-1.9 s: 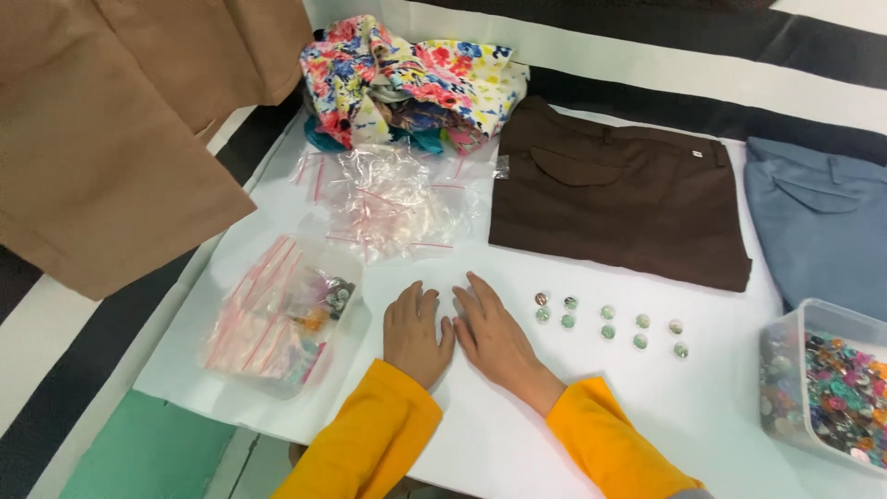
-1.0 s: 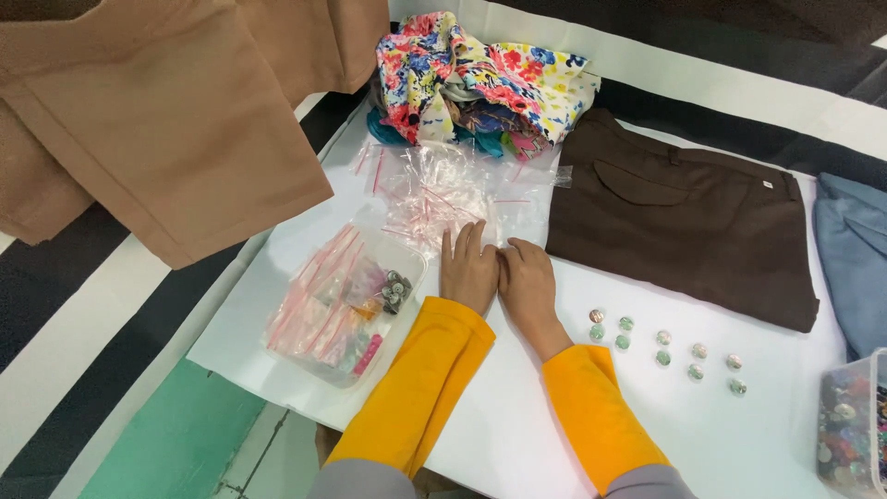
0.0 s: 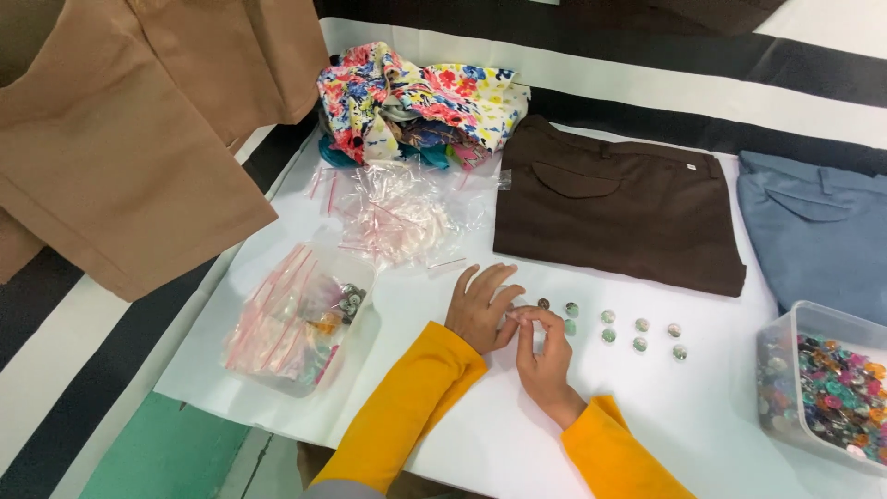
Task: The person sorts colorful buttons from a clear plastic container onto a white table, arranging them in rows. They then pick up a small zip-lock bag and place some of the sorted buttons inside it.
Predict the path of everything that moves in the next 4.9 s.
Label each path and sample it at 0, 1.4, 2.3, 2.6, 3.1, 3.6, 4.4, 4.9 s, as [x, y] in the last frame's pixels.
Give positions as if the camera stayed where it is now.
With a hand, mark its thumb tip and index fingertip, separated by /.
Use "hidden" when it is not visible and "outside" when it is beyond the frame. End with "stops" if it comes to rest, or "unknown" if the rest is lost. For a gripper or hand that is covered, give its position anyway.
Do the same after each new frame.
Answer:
small clear zip-lock bag: [513, 308] [558, 287] [587, 324] [584, 308] [541, 274] [522, 256] [569, 315] [570, 317]
brownish round button: [543, 304] [543, 304] hidden hidden hidden hidden hidden [582, 317]
left hand: [517, 311]/[523, 289] [554, 291]/[523, 262] [583, 345]/[607, 296] [585, 326]/[588, 282] [556, 287]/[551, 252] [543, 274]/[522, 231] [594, 330]/[589, 295] [595, 334]/[588, 296]
right hand: [526, 319]/[527, 319] [595, 310]/[588, 306] [604, 315]/[587, 329] [614, 317]/[606, 304] [590, 315]/[584, 289] [537, 328]/[525, 316] [592, 318]/[585, 316] [590, 318]/[592, 319]

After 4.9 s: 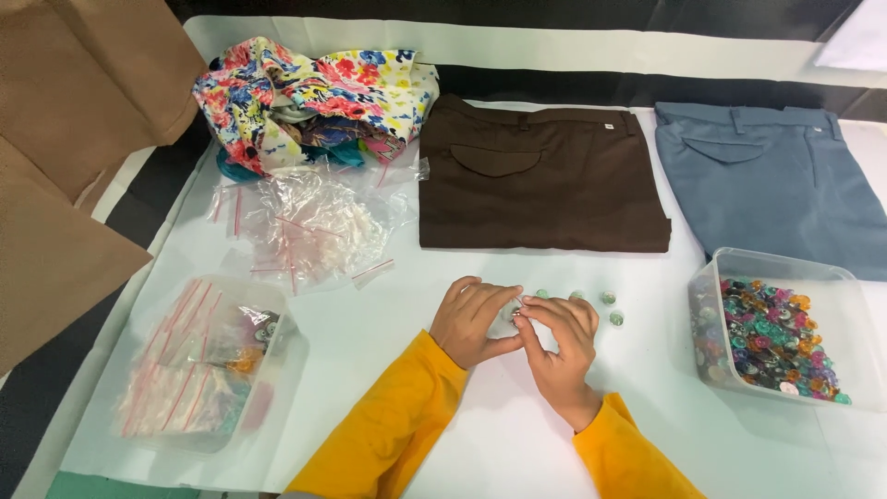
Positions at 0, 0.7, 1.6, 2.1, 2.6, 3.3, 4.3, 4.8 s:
small clear zip-lock bag: [502, 316] [503, 315] [475, 270] [449, 261] [495, 301] [501, 314] [456, 273] [488, 293]
dark green round button: [507, 292] [507, 292] [507, 292] [523, 295] [542, 297] hidden hidden hidden
left hand: [531, 328]/[517, 291] [523, 330]/[510, 283] [502, 285]/[474, 255] [476, 268]/[441, 239] [511, 313]/[502, 273] [526, 332]/[512, 284] [479, 275]/[458, 244] [509, 308]/[497, 266]
right hand: [522, 314]/[523, 316] [522, 310]/[511, 309] [541, 303]/[538, 277] [505, 332]/[490, 316] [539, 308]/[541, 301] [514, 317]/[515, 300] [534, 320]/[524, 280] [532, 316]/[521, 305]

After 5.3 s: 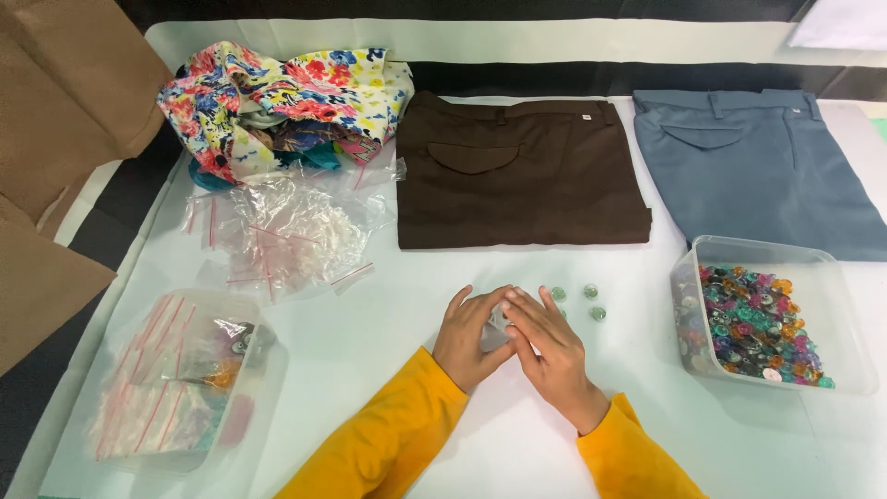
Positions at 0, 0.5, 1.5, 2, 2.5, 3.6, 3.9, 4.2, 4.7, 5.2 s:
small clear zip-lock bag: [495, 327] [463, 301] [493, 336] [494, 348] [466, 302] [499, 363] [497, 362] [494, 352] [494, 347] [512, 332]
left hand: [517, 336]/[513, 292] [446, 273]/[479, 256] [486, 304]/[524, 306] [505, 334]/[530, 333] [450, 270]/[486, 260] [517, 344]/[525, 352] [515, 350]/[504, 361] [501, 310]/[519, 332] [504, 320]/[512, 343] [511, 318]/[526, 297]
right hand: [513, 329]/[506, 307] [541, 312]/[536, 277] [543, 307]/[539, 298] [526, 327]/[520, 327] [548, 299]/[567, 262] [535, 334]/[511, 328] [532, 338]/[504, 324] [521, 334]/[507, 318] [517, 332]/[510, 319] [519, 320]/[528, 319]

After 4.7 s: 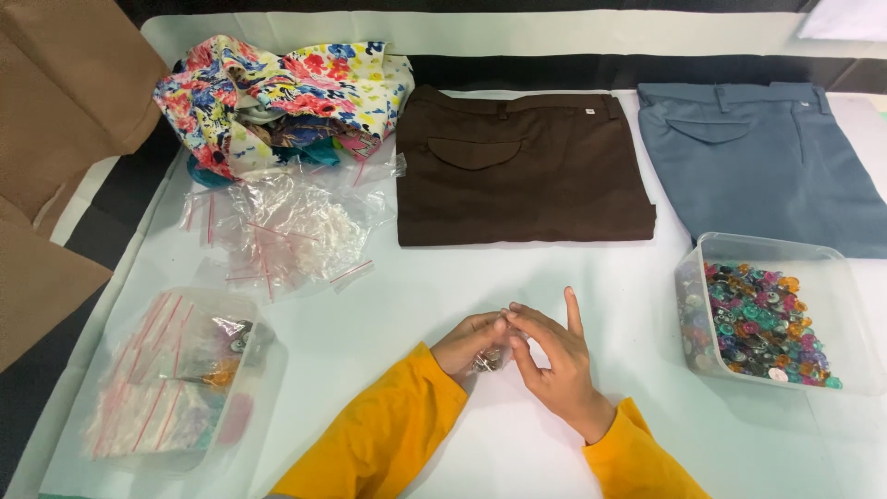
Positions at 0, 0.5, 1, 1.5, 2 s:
small clear zip-lock bag: [493, 348] [512, 333] [510, 296] [529, 287] [512, 288]
left hand: [504, 321]/[512, 343] [511, 319]/[527, 297] [491, 296]/[500, 290] [513, 318]/[514, 308] [514, 324]/[505, 317]
right hand: [517, 333]/[510, 320] [519, 321]/[529, 319] [502, 326]/[507, 309] [526, 304]/[522, 307] [523, 313]/[519, 317]

